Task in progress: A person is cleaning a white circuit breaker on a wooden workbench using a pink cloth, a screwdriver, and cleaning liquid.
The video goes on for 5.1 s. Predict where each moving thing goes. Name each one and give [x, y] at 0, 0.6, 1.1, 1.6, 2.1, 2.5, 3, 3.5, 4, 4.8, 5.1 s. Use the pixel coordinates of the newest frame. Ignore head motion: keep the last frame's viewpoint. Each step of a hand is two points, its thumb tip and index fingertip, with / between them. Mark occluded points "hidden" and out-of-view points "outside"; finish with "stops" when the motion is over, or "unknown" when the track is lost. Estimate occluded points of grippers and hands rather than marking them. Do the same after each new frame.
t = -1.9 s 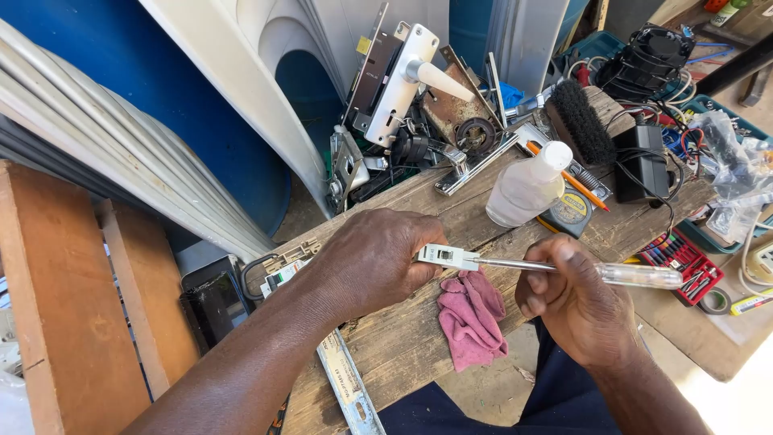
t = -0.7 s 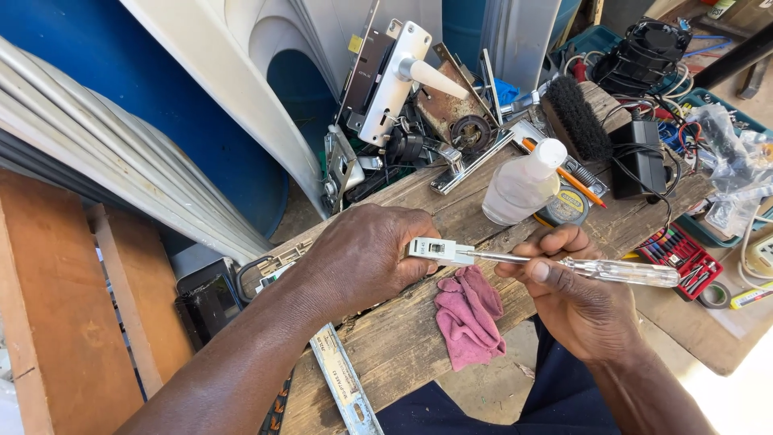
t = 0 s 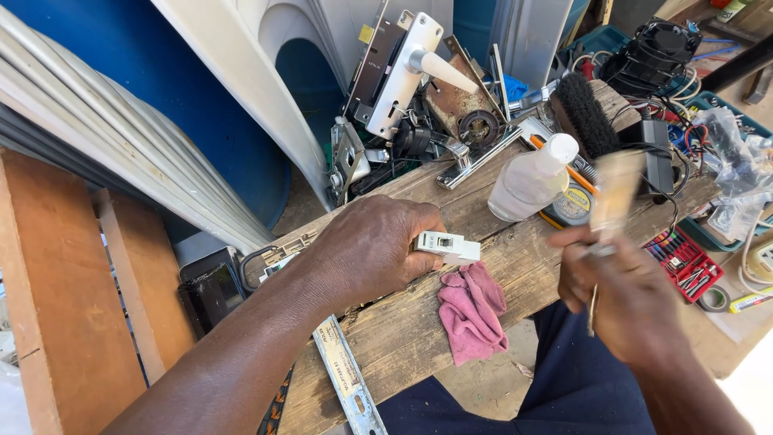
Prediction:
white circuit breaker: [446, 247] [443, 251] [449, 253] [449, 266] [452, 263] [452, 262] [451, 262] [451, 263] [450, 252] [453, 246] [458, 251]
clear-handled screwdriver: [604, 239] [559, 261] [594, 258] [560, 245] [536, 238] [638, 262] [630, 262] [609, 259] [606, 264] [585, 259] [582, 251]
pink cloth: [472, 312] [475, 311] [482, 302] [470, 305] [468, 305] [470, 309] [468, 308] [467, 308] [468, 306] [474, 299] [480, 295]
left hand: [442, 265]/[436, 246] [434, 266]/[434, 250] [440, 272]/[436, 254] [449, 288]/[449, 261] [445, 276]/[500, 218] [440, 271]/[496, 237] [444, 276]/[490, 235] [444, 282]/[470, 239] [440, 273]/[476, 240] [454, 268]/[488, 216] [451, 271]/[494, 213]
right hand: [571, 250]/[554, 242] [513, 269]/[489, 258] [556, 256]/[553, 256] [479, 273]/[478, 271] [504, 266]/[488, 259] [596, 250]/[563, 244] [583, 247]/[557, 243] [553, 253]/[528, 252] [551, 262]/[534, 259] [573, 251]/[549, 234] [559, 240]/[547, 229]

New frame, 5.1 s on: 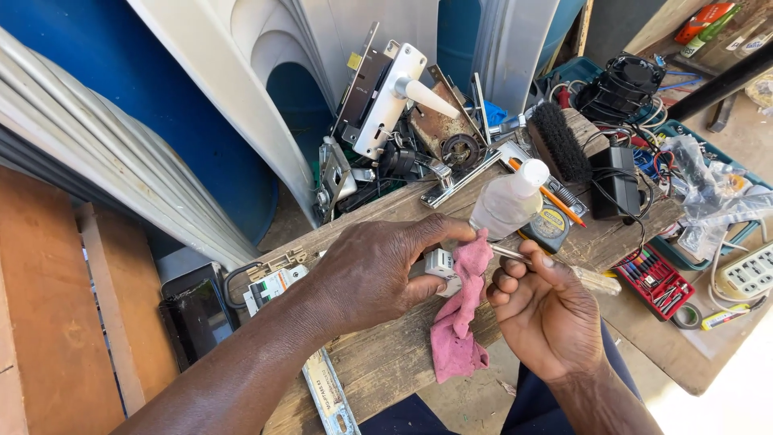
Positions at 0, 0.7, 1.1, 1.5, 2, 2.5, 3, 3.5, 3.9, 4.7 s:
clear-handled screwdriver: [558, 268] [562, 272] [560, 268] [561, 275] [633, 289] [596, 297] [583, 246] [599, 293] [603, 264] [589, 306]
pink cloth: [460, 309] [461, 312] [460, 310] [456, 310] [463, 309] [459, 328] stops
left hand: [434, 287]/[475, 231] [439, 292]/[482, 232] [437, 289]/[472, 229] [431, 282]/[454, 253] [432, 283]/[450, 235] [437, 293]/[478, 247] [437, 289]/[481, 232] [435, 290]/[478, 247] [451, 295]/[475, 242] [459, 292]/[464, 247]
right hand: [537, 257]/[526, 247] [532, 256]/[519, 249] [533, 253]/[515, 245] [523, 257]/[505, 250] [523, 277]/[542, 272] [484, 301]/[491, 280] [488, 278]/[478, 261] [500, 290]/[484, 276] [512, 279]/[487, 285] [495, 295]/[485, 273]

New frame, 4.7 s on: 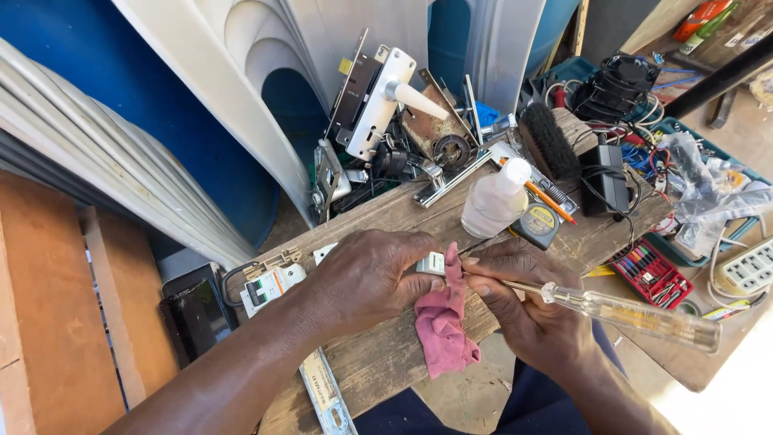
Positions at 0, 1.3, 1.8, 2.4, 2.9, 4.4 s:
white circuit breaker: [431, 263] [422, 259] [423, 258] [421, 248] [433, 250] [431, 255]
clear-handled screwdriver: [570, 298] [576, 263] [564, 297] [565, 293] [582, 224] [535, 217]
pink cloth: [444, 318] [444, 314] [445, 313] [443, 312] [447, 314] [450, 303]
left hand: [446, 287]/[452, 244] [430, 280]/[446, 242] [435, 276]/[445, 238] [437, 266]/[440, 242] [454, 274]/[452, 241] [433, 276]/[445, 238]
right hand: [481, 289]/[471, 268] [496, 265]/[485, 256] [473, 275]/[463, 259] [475, 269]/[467, 251] [498, 239]/[474, 238] [502, 250]/[503, 261]

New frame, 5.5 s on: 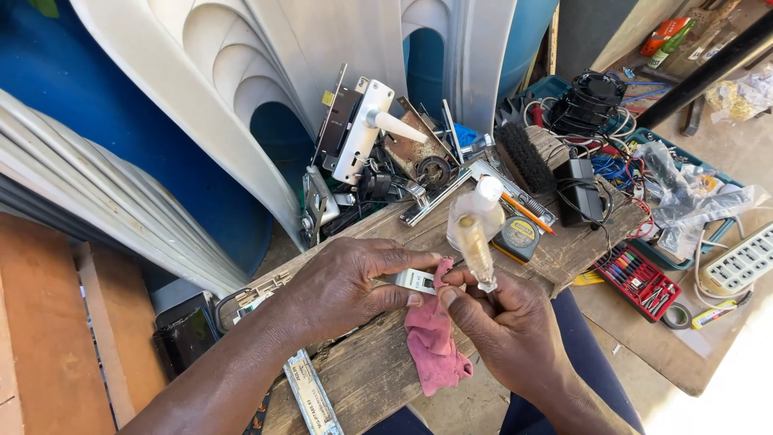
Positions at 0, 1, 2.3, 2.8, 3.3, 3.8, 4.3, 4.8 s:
white circuit breaker: [415, 282] [411, 286] [405, 278] [410, 280] [403, 277] [406, 274] [421, 282] [431, 301]
clear-handled screwdriver: [477, 262] [563, 281] [529, 276] [540, 269] [531, 260] [549, 242] [524, 242] [492, 221]
left hand: [424, 305]/[446, 258] [427, 308]/[444, 274] [416, 296]/[423, 269] [425, 299]/[431, 276] [414, 295]/[423, 274] [423, 292]/[430, 271] [426, 301]/[443, 269] [431, 322]/[443, 289]
right hand: [447, 295]/[442, 293] [500, 280]/[467, 281] [463, 277]/[442, 271] [472, 269]/[452, 267] [469, 261]/[448, 271] [500, 260]/[467, 261] [467, 284]/[456, 272] [449, 265]/[440, 256]

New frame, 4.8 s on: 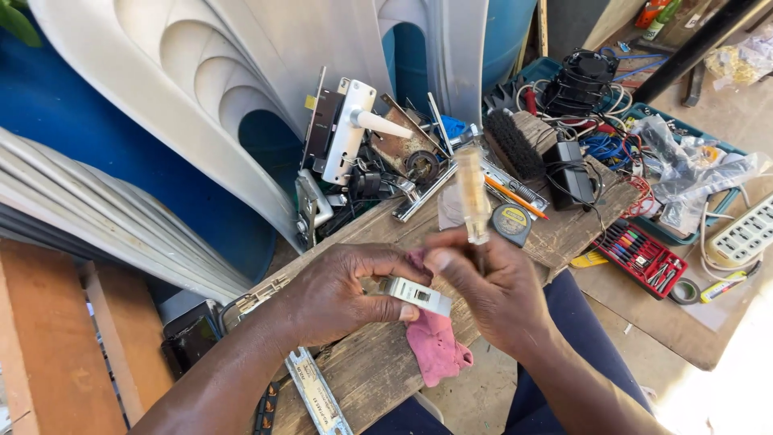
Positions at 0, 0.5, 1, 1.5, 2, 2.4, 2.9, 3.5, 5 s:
white circuit breaker: [418, 295] [397, 271] [390, 270] [392, 277] [397, 282] [395, 282] [394, 282] [396, 280] [400, 278]
clear-handled screwdriver: [475, 211] [509, 301] [478, 340] [498, 320] [452, 307] [450, 305] [452, 307] [443, 300] [443, 296]
left hand: [418, 315]/[429, 282] [390, 286]/[407, 254] [380, 282]/[402, 254] [383, 288]/[406, 268] [390, 295]/[410, 269] [392, 294]/[411, 271] [389, 291]/[409, 271] [391, 292]/[411, 268] [399, 288]/[410, 273]
right hand: [435, 258]/[427, 250] [496, 294]/[479, 266] [472, 333]/[449, 285] [461, 313]/[460, 312] [463, 317]/[443, 318] [458, 311]/[449, 323] [455, 317]/[447, 314] [460, 303]/[468, 338] [438, 302]/[439, 311]

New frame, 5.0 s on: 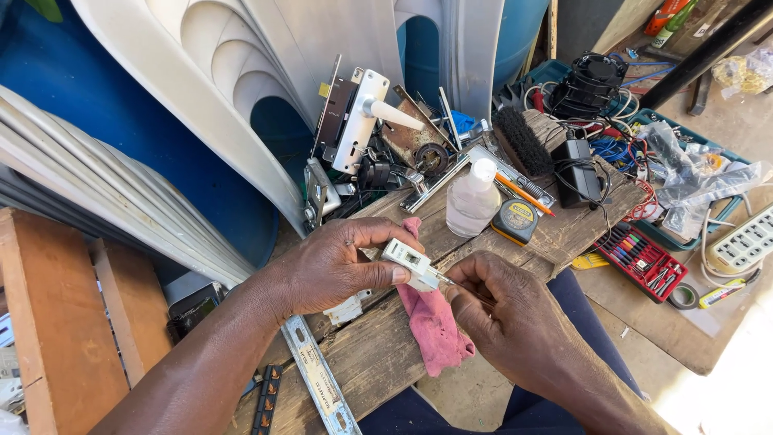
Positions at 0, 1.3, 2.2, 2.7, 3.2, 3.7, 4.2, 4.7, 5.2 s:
right hand: [448, 289]/[447, 298] [451, 285]/[461, 294] [449, 288]/[466, 290] [448, 286]/[464, 290] [450, 285]/[464, 289] [454, 288]/[469, 295] [459, 282]/[470, 297] [457, 281]/[470, 303] [454, 284]/[473, 309]

